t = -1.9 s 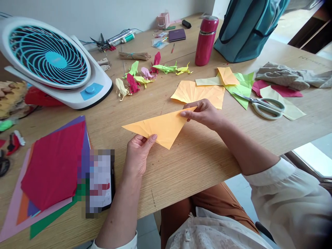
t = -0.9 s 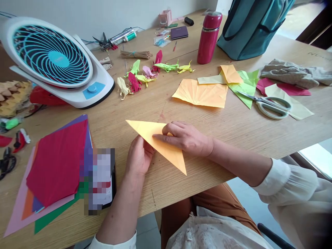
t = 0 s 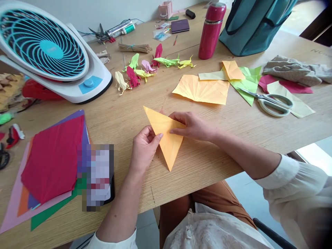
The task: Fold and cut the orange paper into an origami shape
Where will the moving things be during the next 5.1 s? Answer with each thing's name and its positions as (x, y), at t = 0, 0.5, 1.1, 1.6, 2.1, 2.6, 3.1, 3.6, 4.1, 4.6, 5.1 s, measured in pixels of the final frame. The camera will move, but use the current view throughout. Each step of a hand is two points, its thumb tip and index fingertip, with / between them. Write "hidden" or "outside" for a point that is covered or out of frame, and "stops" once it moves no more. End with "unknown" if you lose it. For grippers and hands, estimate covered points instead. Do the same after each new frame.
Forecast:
orange folded paper triangle: (166, 133) (168, 132) (168, 137) (168, 139) (166, 137) (167, 137) (168, 142) (166, 141) (165, 141) (165, 141) (168, 135)
left hand: (165, 133)/(162, 129) (164, 134)/(161, 131) (163, 133)/(160, 132) (159, 132)/(159, 132) (154, 132)/(153, 133) (159, 129)/(155, 129) (165, 131)/(166, 133) (161, 131)/(164, 127) (160, 132)/(162, 125) (155, 130)/(162, 122) (165, 133)/(173, 131)
right hand: (170, 132)/(167, 125) (171, 130)/(174, 126) (170, 132)/(171, 128) (168, 131)/(165, 129) (172, 122)/(170, 120) (173, 124)/(169, 117) (171, 131)/(159, 135) (169, 135)/(153, 133) (168, 139)/(152, 134) (169, 139)/(154, 133) (170, 139)/(159, 127)

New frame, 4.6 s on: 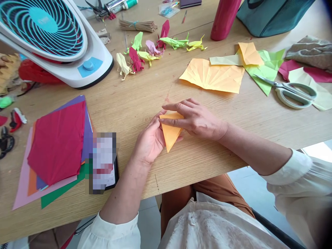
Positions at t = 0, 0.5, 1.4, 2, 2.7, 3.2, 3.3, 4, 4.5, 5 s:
orange folded paper triangle: (171, 129) (174, 124) (175, 123) (174, 123) (175, 124) (174, 124) (175, 124) (167, 112) (171, 114) (173, 113)
left hand: (160, 118)/(168, 109) (171, 122)/(180, 119) (178, 130)/(180, 124) (177, 130)/(181, 123) (179, 132)/(181, 123) (179, 132)/(182, 123) (180, 131)/(182, 122) (172, 123)/(170, 109) (176, 124)/(174, 111) (178, 124)/(177, 116)
right hand: (175, 128)/(160, 120) (176, 128)/(165, 114) (181, 117)/(169, 118) (179, 123)/(169, 119) (182, 122)/(168, 122) (181, 125)/(169, 122) (180, 127)/(169, 122) (177, 113)/(170, 108) (173, 118)/(173, 117) (172, 116)/(176, 117)

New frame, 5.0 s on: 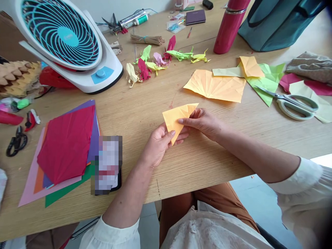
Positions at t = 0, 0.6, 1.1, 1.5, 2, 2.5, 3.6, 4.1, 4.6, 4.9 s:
orange folded paper triangle: (177, 120) (178, 115) (175, 112) (169, 109) (173, 111) (174, 112) (172, 109) (180, 114) (183, 112) (183, 112)
left hand: (181, 130)/(180, 123) (182, 129)/(180, 137) (179, 128)/(180, 133) (175, 125)/(176, 132) (180, 127)/(180, 131) (179, 127)/(180, 132) (181, 128)/(178, 133) (182, 129)/(177, 141) (180, 130)/(179, 140) (178, 131)/(179, 140)
right hand: (176, 123)/(179, 124) (178, 119)/(184, 121) (178, 117)/(182, 116) (177, 117)/(179, 122) (172, 127)/(182, 129) (172, 128)/(182, 130) (174, 126)/(181, 125) (173, 131)/(177, 131) (175, 129)/(177, 127) (175, 128)/(177, 124)

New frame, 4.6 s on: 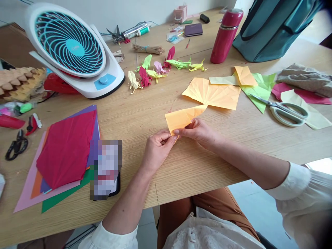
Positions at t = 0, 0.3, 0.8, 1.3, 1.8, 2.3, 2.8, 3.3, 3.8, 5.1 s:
orange folded paper triangle: (182, 118) (181, 118) (184, 118) (182, 120) (181, 120) (179, 121) (179, 122) (178, 123) (181, 122) (182, 126)
left hand: (178, 135)/(178, 145) (176, 136)/(177, 145) (177, 136)/(178, 143) (175, 134)/(171, 142) (173, 134)/(168, 141) (172, 133)/(167, 139) (175, 133)/(167, 134) (172, 130)/(167, 131) (172, 131)/(169, 133) (171, 134)/(172, 132)
right hand: (173, 135)/(176, 132) (174, 133)/(175, 129) (175, 134)/(178, 130) (173, 133)/(176, 129) (175, 134)/(176, 129) (175, 134)/(177, 130) (174, 135)/(176, 131) (173, 136)/(171, 128) (174, 133)/(176, 128) (175, 133)/(177, 134)

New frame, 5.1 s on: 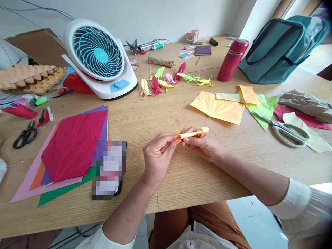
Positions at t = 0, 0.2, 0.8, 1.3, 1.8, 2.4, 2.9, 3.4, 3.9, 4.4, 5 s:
orange folded paper triangle: (191, 134) (191, 135) (191, 136) (191, 136) (190, 137) (190, 135) (185, 133) (177, 132) (183, 138) (183, 136) (185, 136)
left hand: (180, 140)/(181, 139) (179, 140)/(181, 138) (180, 140)/(182, 136) (178, 142)/(180, 139) (177, 141)/(180, 140) (177, 139)/(176, 139) (179, 135)/(175, 137) (175, 133)/(167, 132) (181, 136)/(172, 141) (181, 135)/(172, 139) (182, 135)/(176, 139)
right hand: (184, 140)/(185, 141) (183, 140)/(184, 141) (181, 142)/(182, 142) (180, 143)/(182, 143) (180, 144)/(181, 144) (180, 142)/(180, 142) (180, 140)/(181, 142) (192, 126)/(189, 118) (189, 132)/(188, 129) (196, 125)/(193, 128) (180, 139)/(178, 135)

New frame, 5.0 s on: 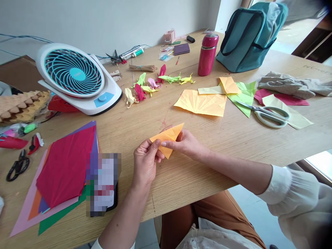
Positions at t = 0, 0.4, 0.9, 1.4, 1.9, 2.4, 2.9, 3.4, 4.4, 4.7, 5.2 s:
orange folded paper triangle: (168, 139) (169, 140) (166, 141) (165, 140) (165, 140) (163, 137) (168, 142) (169, 148) (173, 145) (172, 147) (171, 154)
left hand: (163, 139)/(161, 143) (165, 141)/(162, 147) (163, 139)/(160, 146) (161, 139)/(159, 145) (161, 140)/(159, 146) (157, 140)/(154, 145) (158, 139)/(158, 148) (158, 140)/(156, 153) (160, 142)/(153, 156) (160, 141)/(156, 154) (160, 142)/(157, 154)
right hand: (160, 144)/(162, 139) (164, 138)/(167, 138) (168, 130)/(171, 132) (172, 126)/(175, 130) (173, 124)/(179, 127) (169, 132)/(171, 128) (161, 151)/(165, 150) (163, 156)/(170, 154) (164, 146)/(168, 149) (164, 146)/(168, 150) (162, 152)/(169, 155)

